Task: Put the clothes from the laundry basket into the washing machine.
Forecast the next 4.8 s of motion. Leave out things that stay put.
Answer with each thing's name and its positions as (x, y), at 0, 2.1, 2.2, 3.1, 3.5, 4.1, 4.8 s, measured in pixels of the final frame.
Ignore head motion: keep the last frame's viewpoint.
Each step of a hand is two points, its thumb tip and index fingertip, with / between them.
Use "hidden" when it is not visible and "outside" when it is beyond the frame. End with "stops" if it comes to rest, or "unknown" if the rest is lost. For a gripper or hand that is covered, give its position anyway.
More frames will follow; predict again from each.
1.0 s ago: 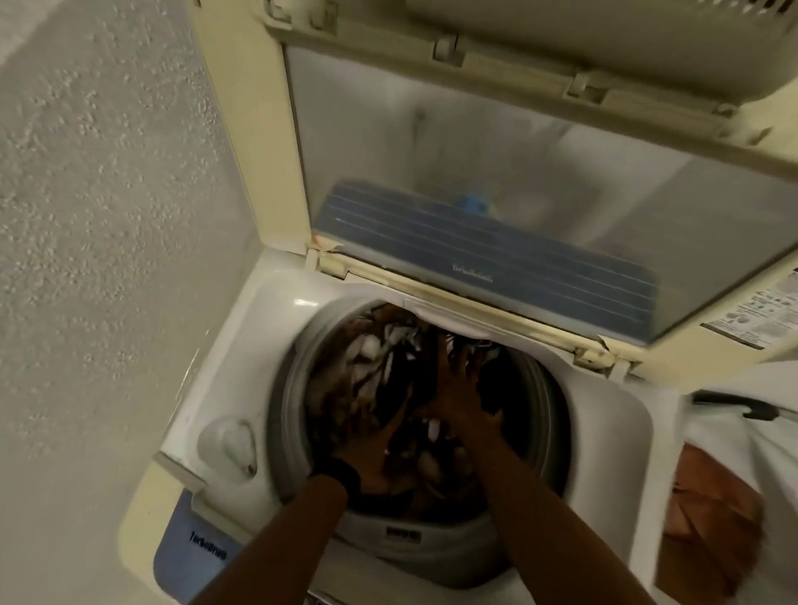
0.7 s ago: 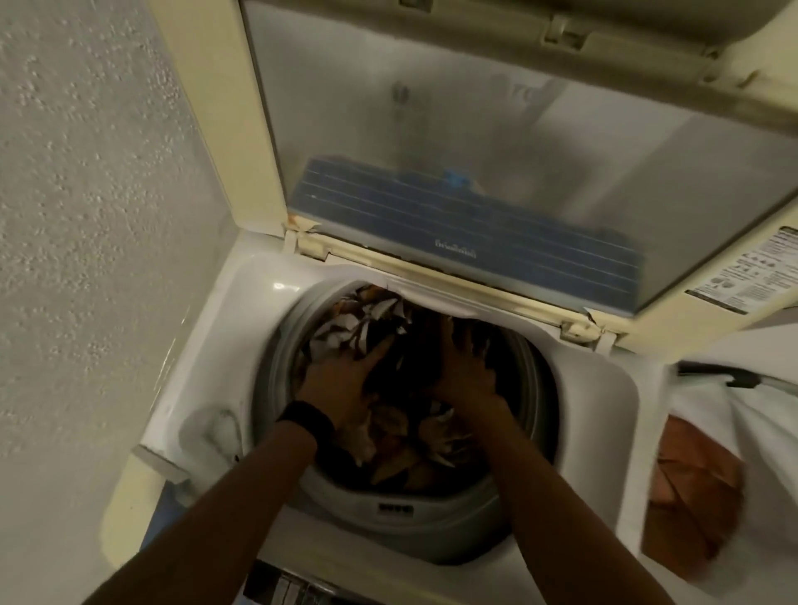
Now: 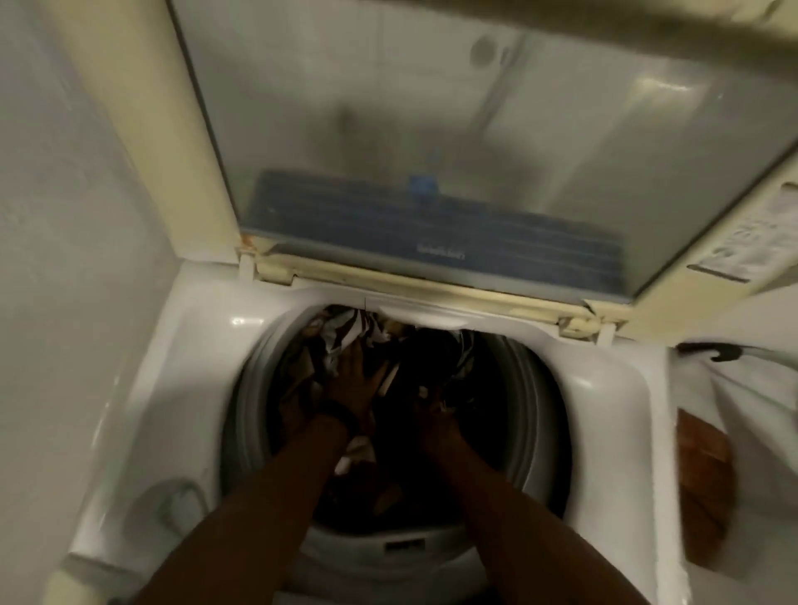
brown and white patterned cloth: (374, 405) (425, 401) stops
large orange cloth: (704, 486) (667, 468) (671, 471) (768, 506) outside outside outside
left hand: (385, 410)/(385, 349) (672, 502)/(658, 494) (675, 503)/(666, 498) (797, 540)/(784, 511) outside outside outside

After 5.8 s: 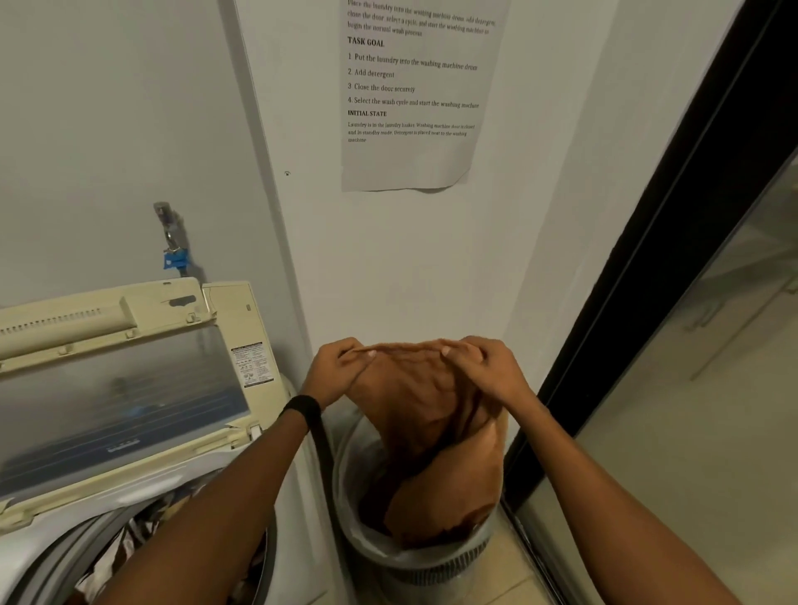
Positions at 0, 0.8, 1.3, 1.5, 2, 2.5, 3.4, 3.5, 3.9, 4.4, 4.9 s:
large orange cloth: (434, 434) (425, 443) (429, 448) (419, 446) (424, 448) (412, 441) (406, 437) (409, 434) (402, 433) (410, 425) (397, 429)
left hand: (372, 353)/(366, 366) (391, 313)/(398, 314) (424, 332)/(418, 321) (403, 322)/(395, 308) (419, 334)/(411, 334) (392, 323)/(381, 309) (383, 326)/(375, 334) (384, 326)/(377, 337) (396, 336)/(386, 335) (394, 328)/(382, 327) (374, 327)/(372, 323)
right hand: (447, 346)/(448, 357) (437, 383)/(436, 394) (420, 337)/(428, 349) (417, 387)/(419, 394) (413, 338)/(410, 348) (428, 376)/(427, 397) (435, 377)/(438, 400) (437, 355)/(437, 374) (414, 332)/(397, 345) (420, 331)/(412, 339) (421, 386)/(424, 397)

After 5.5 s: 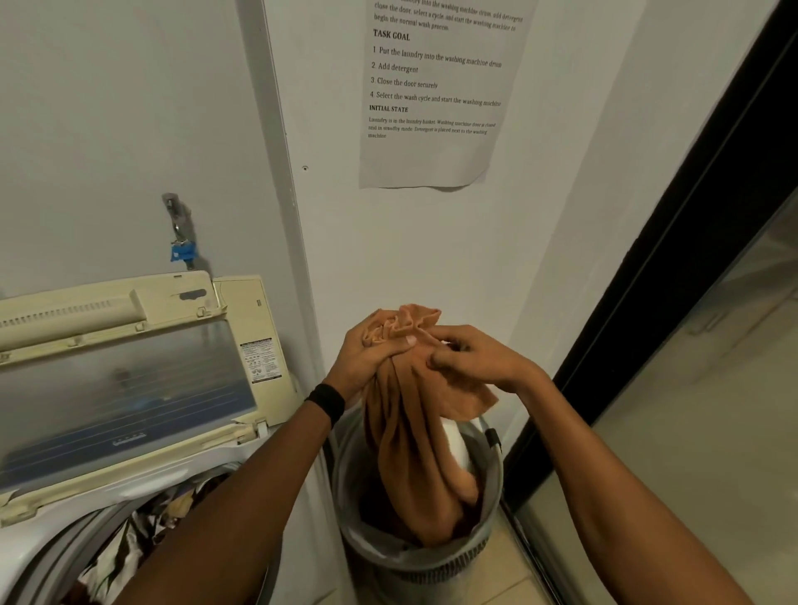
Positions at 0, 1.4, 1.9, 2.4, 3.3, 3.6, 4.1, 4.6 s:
large orange cloth: (418, 418) (419, 418) (418, 423) (421, 384) (427, 407) (422, 383) (430, 386) (424, 394)
left hand: (412, 334)/(406, 318) (411, 329)/(403, 312) (431, 325)/(419, 311) (443, 279)/(434, 265) (422, 329)/(400, 283) (415, 300)/(390, 265) (406, 318)/(378, 271) (415, 326)/(380, 305)
right hand: (431, 353)/(410, 340) (423, 300)/(428, 304) (414, 312)/(431, 288) (399, 424)/(396, 392) (414, 321)/(420, 289) (411, 415)/(434, 371) (448, 277)/(452, 269) (401, 314)/(425, 262)

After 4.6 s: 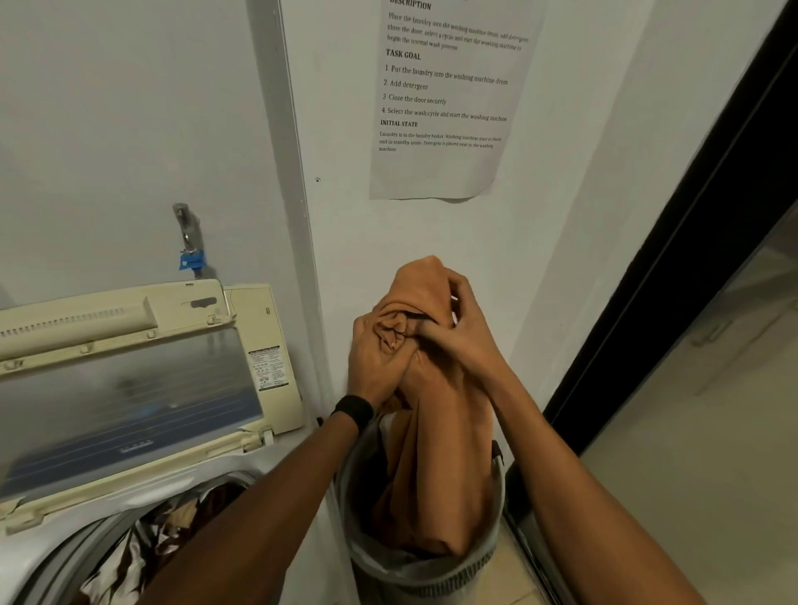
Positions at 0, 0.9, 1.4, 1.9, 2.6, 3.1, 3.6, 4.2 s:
large orange cloth: (433, 402) (431, 370) (431, 384) (430, 386) (436, 390) (426, 372) (448, 339) (440, 353)
left hand: (423, 334)/(387, 313) (420, 311)/(407, 285) (417, 299)/(388, 292) (409, 326)/(381, 324) (453, 330)/(416, 310) (413, 303)/(392, 302) (437, 316)/(414, 290) (402, 291)/(388, 294)
right hand: (410, 323)/(434, 271) (447, 274)/(456, 264) (423, 309)/(444, 272) (459, 334)/(456, 335) (439, 315)/(438, 293) (441, 416)/(450, 408) (468, 279)/(475, 274) (448, 314)/(456, 268)

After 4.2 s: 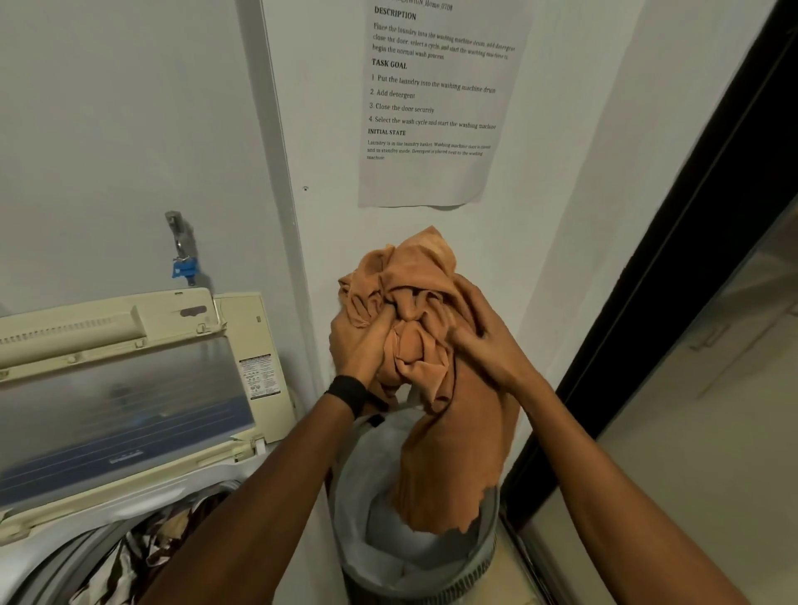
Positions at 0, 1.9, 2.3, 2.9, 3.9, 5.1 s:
large orange cloth: (430, 362) (15, 533) (92, 562) (152, 567) (128, 583) hidden
left hand: (392, 299)/(379, 302) outside/(4, 581) (77, 573)/(43, 553) (171, 548)/(170, 523) (131, 571)/(126, 559) unknown
right hand: (437, 322)/(446, 276) (164, 492)/(164, 508) (198, 599)/(203, 580) (170, 554)/(167, 541) (147, 599)/(176, 515) unknown

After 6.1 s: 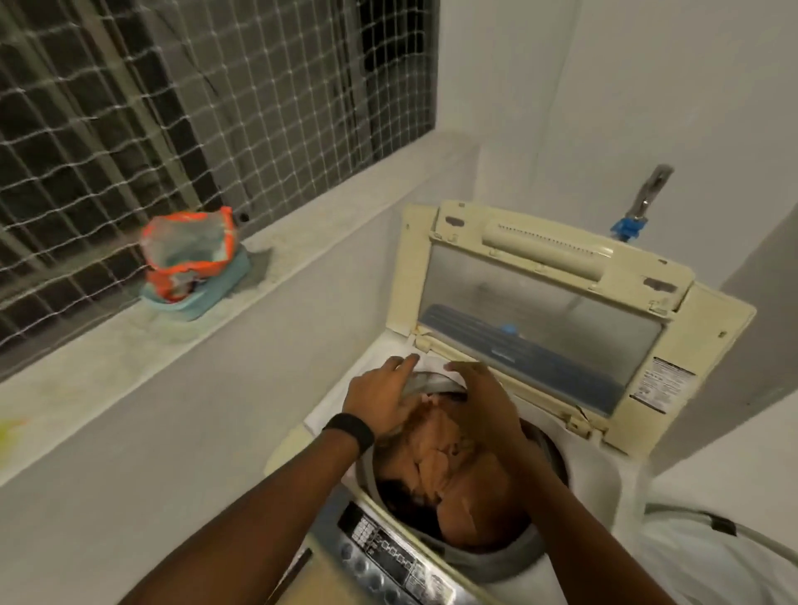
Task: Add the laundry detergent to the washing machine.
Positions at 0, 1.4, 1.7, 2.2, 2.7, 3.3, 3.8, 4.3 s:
mint green detergent scoop: hidden hidden (199, 263) (195, 264) (189, 264) (195, 263) (219, 251) (402, 286)
left hand: (429, 393)/(418, 353) (157, 269)/(158, 255) (159, 272)/(158, 254) (140, 264)/(170, 264) (144, 262)/(176, 267) (142, 259)/(178, 265) (150, 231)/(172, 219) (338, 264)/(358, 267)
right hand: (435, 395)/(444, 370) (221, 262)/(225, 250) (218, 251)/(213, 244) (214, 256)/(208, 254) (208, 256)/(205, 263) (214, 255)/(213, 262) (266, 258)/(254, 258) (442, 299)/(435, 302)

